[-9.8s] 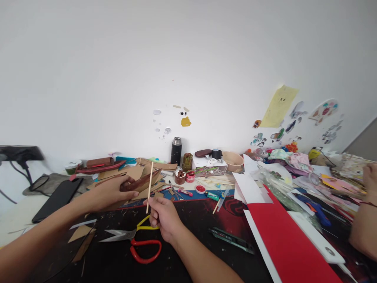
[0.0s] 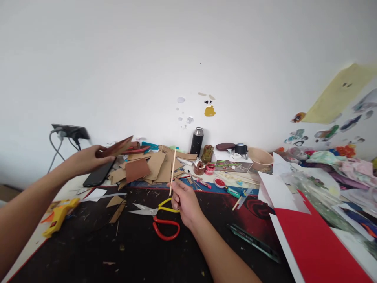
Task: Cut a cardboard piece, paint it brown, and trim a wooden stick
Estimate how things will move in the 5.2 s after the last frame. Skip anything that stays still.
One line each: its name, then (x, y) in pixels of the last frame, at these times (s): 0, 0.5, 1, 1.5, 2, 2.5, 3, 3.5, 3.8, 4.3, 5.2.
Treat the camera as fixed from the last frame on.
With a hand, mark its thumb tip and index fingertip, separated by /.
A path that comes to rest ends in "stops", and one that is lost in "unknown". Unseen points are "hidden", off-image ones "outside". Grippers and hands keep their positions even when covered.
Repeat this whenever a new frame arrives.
thin wooden stick: (173, 172) (171, 173) (170, 174) (170, 173) (172, 171) (175, 179) (173, 177) (174, 169) (173, 164) (176, 166) (179, 168)
brown painted cardboard boat hull: (116, 148) (95, 160) (74, 173) (78, 173) stops
right hand: (172, 181)/(169, 186) (170, 182)/(167, 189) (169, 182)/(166, 189) (169, 182)/(166, 188) (170, 181)/(169, 187) (186, 171)/(182, 176) (187, 171)/(182, 176) (190, 170)/(186, 173) (198, 165)/(187, 172) (198, 165)/(188, 172) (204, 163)/(194, 173)

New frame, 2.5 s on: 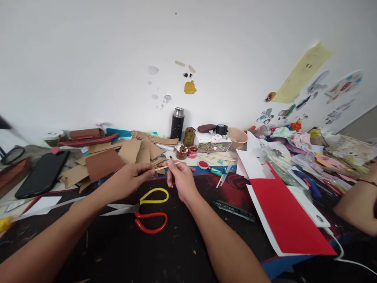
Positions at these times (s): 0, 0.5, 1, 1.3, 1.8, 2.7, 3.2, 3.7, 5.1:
thin wooden stick: (156, 169) (154, 167) (153, 158) (152, 152) (155, 154) (159, 155) (147, 150) (70, 127) (57, 134)
left hand: (157, 170)/(152, 180) (149, 171)/(148, 173) (136, 156)/(139, 152) (128, 150)/(134, 148) (132, 152)/(135, 149) (139, 159)/(141, 153) (126, 149)/(131, 146) (2, 109)/(17, 114) outside/(0, 114)
right hand: (168, 158)/(163, 164) (169, 158)/(164, 164) (173, 156)/(168, 161) (182, 150)/(169, 159) (181, 150)/(170, 159) (187, 148)/(177, 159) (178, 153)/(166, 164) (150, 177)/(149, 182) (150, 175)/(153, 170)

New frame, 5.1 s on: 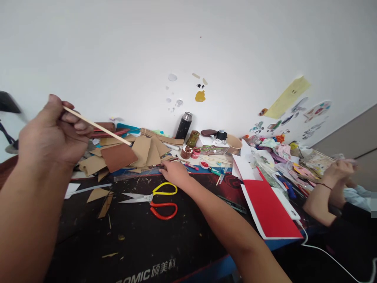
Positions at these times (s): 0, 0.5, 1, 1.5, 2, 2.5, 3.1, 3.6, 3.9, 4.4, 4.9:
thin wooden stick: (98, 127) (109, 132) (119, 137) (146, 156) (155, 151) (155, 150) (154, 152) (157, 151) stops
clear plastic ruler: (138, 175) (136, 173) (139, 159) (163, 157) (153, 153) (149, 156) (148, 157) (152, 155) stops
right hand: (160, 170)/(162, 166) (159, 171)/(160, 167) (157, 170)/(161, 170) (163, 172)/(166, 177) (172, 166)/(170, 169) (175, 165)/(172, 164) (174, 165)/(171, 164) (177, 162)/(174, 162) (176, 162)/(173, 162) (177, 160)/(174, 163) (174, 163)/(172, 167)

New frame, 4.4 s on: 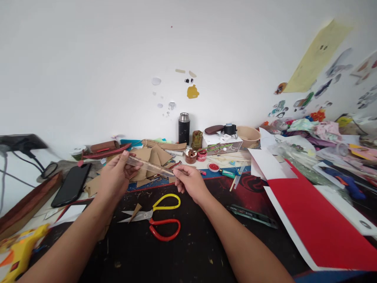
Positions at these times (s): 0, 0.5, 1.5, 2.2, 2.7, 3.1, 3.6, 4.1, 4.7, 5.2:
left hand: (131, 149)/(133, 155) (131, 150)/(133, 155) (151, 158)/(154, 160) (151, 158)/(155, 159) (148, 157)/(152, 158) (144, 155)/(148, 156) stops
right hand: (172, 169)/(173, 172) (169, 172)/(170, 176) (170, 171)/(172, 173) (171, 171)/(172, 174) (173, 167)/(170, 174) (173, 167)/(170, 172) (171, 169)/(167, 175) (168, 173)/(164, 172) (169, 172)/(164, 173) (168, 173)/(166, 175)

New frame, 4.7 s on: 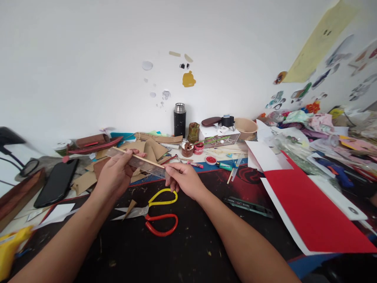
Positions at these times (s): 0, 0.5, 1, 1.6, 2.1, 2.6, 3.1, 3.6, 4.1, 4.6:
right hand: (164, 167)/(159, 168) (164, 167)/(161, 170) (165, 166)/(163, 173) (165, 165)/(164, 173) (165, 166)/(164, 173) (166, 164)/(166, 174) (166, 165)/(165, 172) stops

